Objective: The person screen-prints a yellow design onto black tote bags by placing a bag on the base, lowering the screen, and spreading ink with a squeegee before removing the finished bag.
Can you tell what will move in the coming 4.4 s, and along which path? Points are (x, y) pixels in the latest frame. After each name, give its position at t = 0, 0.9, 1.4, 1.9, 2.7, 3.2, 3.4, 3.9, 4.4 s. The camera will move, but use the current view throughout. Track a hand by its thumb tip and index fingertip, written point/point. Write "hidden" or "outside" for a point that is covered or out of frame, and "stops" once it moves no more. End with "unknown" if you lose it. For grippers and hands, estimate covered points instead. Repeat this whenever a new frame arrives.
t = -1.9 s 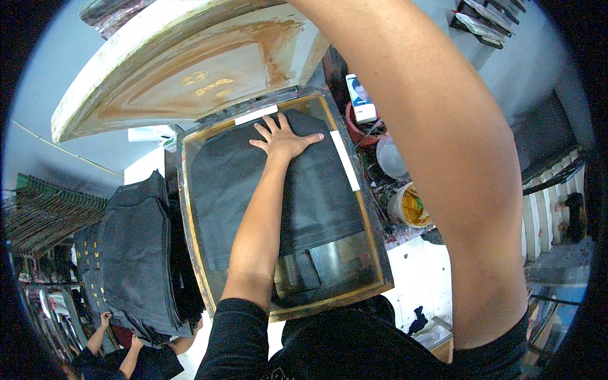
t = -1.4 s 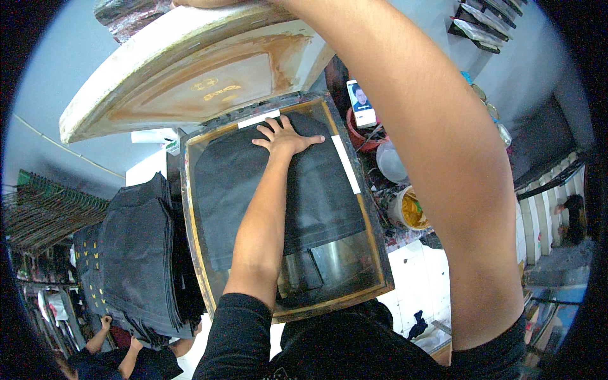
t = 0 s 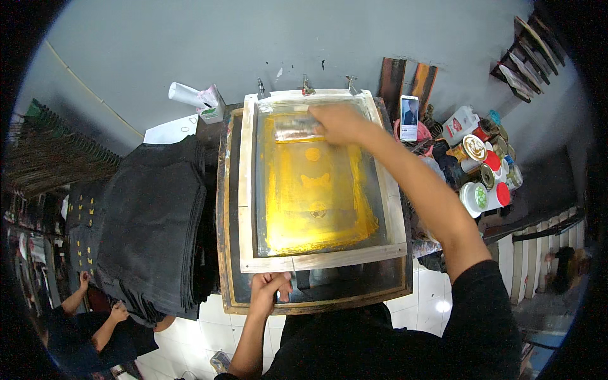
squeegee: (306, 126) (319, 240) (321, 246) stops
white tub of yellow ink: (435, 221) (435, 221) (435, 221) (429, 221) (457, 224) (462, 230) (465, 230) (449, 227) (408, 217)
green spatula: (453, 224) (453, 224) (453, 224) (457, 221) (491, 228) (491, 234) (490, 233) (478, 230) (422, 228)
left hand: (287, 273)/(288, 280) (309, 296)/(317, 303) (400, 285)/(402, 279) (433, 244)/(408, 220) (458, 239)/(440, 209) (461, 247)/(444, 215) (464, 248)/(446, 214) (434, 245)/(422, 214) (395, 238)/(375, 198)
right hand: (320, 127)/(317, 116) (324, 267)/(320, 247) (420, 263)/(419, 260) (450, 222)/(450, 213) (488, 240)/(488, 233) (490, 248)/(490, 242) (490, 247)/(491, 239) (485, 229)/(480, 227) (448, 229)/(439, 226)

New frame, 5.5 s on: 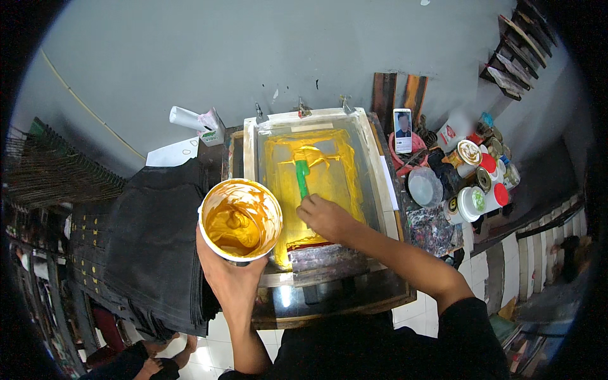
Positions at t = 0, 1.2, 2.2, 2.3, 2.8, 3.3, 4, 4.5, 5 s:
wooden printing screen: (313, 188) (313, 188) (313, 188) (313, 188) (313, 188) (313, 188) (313, 188) (313, 188) (297, 151)
squeegee: (328, 263) (328, 263) (322, 262) (321, 261) (311, 205) (299, 150) (308, 214) (319, 255) (317, 108)
white tub of yellow ink: (239, 220) (457, 256) (438, 233) stops
green spatula: (303, 182) (455, 216) stops
black tote bag: (328, 294) (328, 294) (328, 294) (328, 294) (328, 294) (328, 294) (328, 294) (328, 294) (321, 220)
left hand: (261, 248)/(203, 217) (444, 283)/(439, 244) (300, 292)/(295, 265) (299, 290)/(296, 265) (290, 220)/(291, 202) (284, 157)/(283, 145) (292, 225)/(290, 210) (291, 284)/(269, 250) (265, 252)/(228, 237)
right hand: (309, 221)/(305, 214) (443, 278)/(448, 263) (347, 280)/(342, 254) (344, 280)/(338, 255) (340, 208)/(338, 203) (315, 156)/(321, 143) (325, 220)/(333, 206) (340, 258)/(338, 250) (358, 133)/(366, 97)

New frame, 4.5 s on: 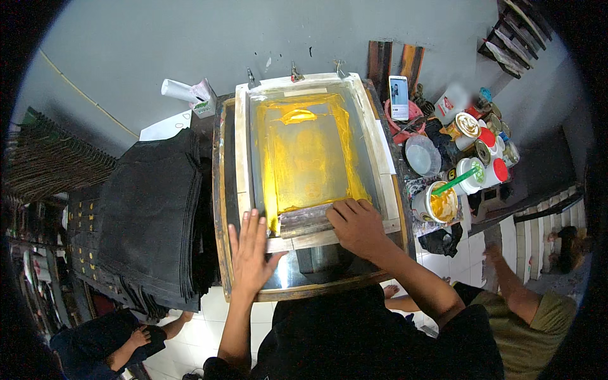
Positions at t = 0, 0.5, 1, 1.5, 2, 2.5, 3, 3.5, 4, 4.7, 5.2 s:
wooden printing screen: (309, 157) (289, 108) (289, 40) (304, 31) (294, 28) (287, 31) (285, 28) (288, 26) (289, 25) (307, 159) (310, 160)
squeegee: (313, 219) (304, 51) hidden hidden hidden hidden outside outside outside (318, 210) (297, 109)
black tote bag: (318, 259) (314, 179) (269, 173) (106, 243) (48, 285) (48, 285) (48, 285) hidden hidden hidden hidden
black tote bag: (147, 217) (147, 217) (147, 217) (147, 217) (143, 229) (275, 211) (305, 184) (314, 170) (314, 167) (325, 259) (325, 259)
left hand: (286, 252)/(261, 214) (257, 218)/(219, 204) (167, 203)/(163, 197) (100, 275)/(89, 270) (180, 266)/(164, 259) (331, 251)/(322, 229) (352, 143)/(318, 112) (362, 131)/(327, 100) (360, 122)/(321, 92) (288, 252)/(293, 260) (285, 258)/(292, 258)
right hand: (335, 223)/(333, 214) (348, 71)/(356, 38) outside outside outside outside outside outside outside (340, 213)/(346, 195) (310, 112)/(308, 94)

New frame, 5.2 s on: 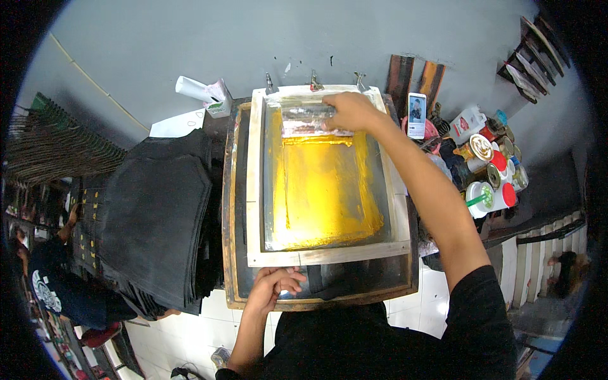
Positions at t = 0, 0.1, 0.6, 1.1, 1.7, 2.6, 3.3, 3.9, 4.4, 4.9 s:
wooden printing screen: (323, 173) (322, 172) (320, 173) (320, 173) (318, 148) (328, 42) (316, 41) (310, 41) (312, 40) (304, 38)
squeegee: (313, 120) (311, 109) (305, 141) (311, 232) (325, 117) hidden hidden outside outside outside
black tote bag: (333, 277) (333, 277) (333, 277) (333, 277) (328, 220) (113, 219) (64, 281) (64, 281) (64, 281) hidden
black tote bag: (154, 220) (154, 220) (154, 220) (154, 220) (154, 220) (154, 220) (251, 219) (310, 199) (315, 194) (324, 183)
left hand: (290, 270)/(297, 271) (287, 271)/(298, 270) (290, 153)/(285, 139) (301, 247)/(293, 225) (255, 197)/(214, 174) (73, 249)/(64, 246) (289, 251)/(286, 224) (349, 142)/(331, 122) (358, 148)/(336, 117) (378, 148)/(345, 113)
right hand: (327, 125)/(326, 105) (325, 117)/(323, 97) (319, 148)/(330, 135) (334, 232)/(339, 219) (384, 139)/(382, 105) outside outside outside outside outside

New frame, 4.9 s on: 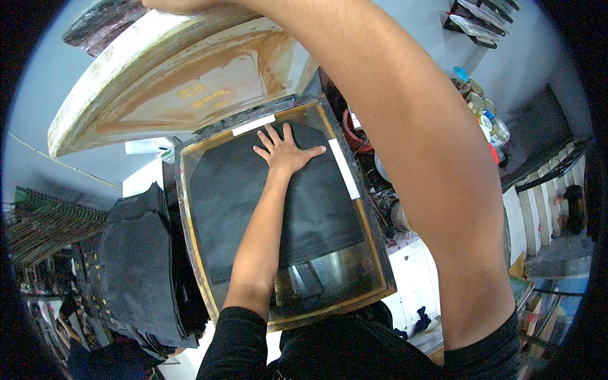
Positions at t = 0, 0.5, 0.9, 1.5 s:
wooden printing screen: (195, 81) (194, 88) (247, 199) (265, 198)
squeegee: (109, 24) (104, 31) (247, 237) (245, 145)
black tote bag: (280, 201) (278, 199) (291, 297) (291, 297)
left hand: (323, 152)/(283, 126) (310, 134)/(275, 113) (241, 292)/(249, 293) (265, 296)/(271, 297)
right hand: outside (168, 9)/outside (273, 241)/(274, 219) (260, 147)/(256, 130)

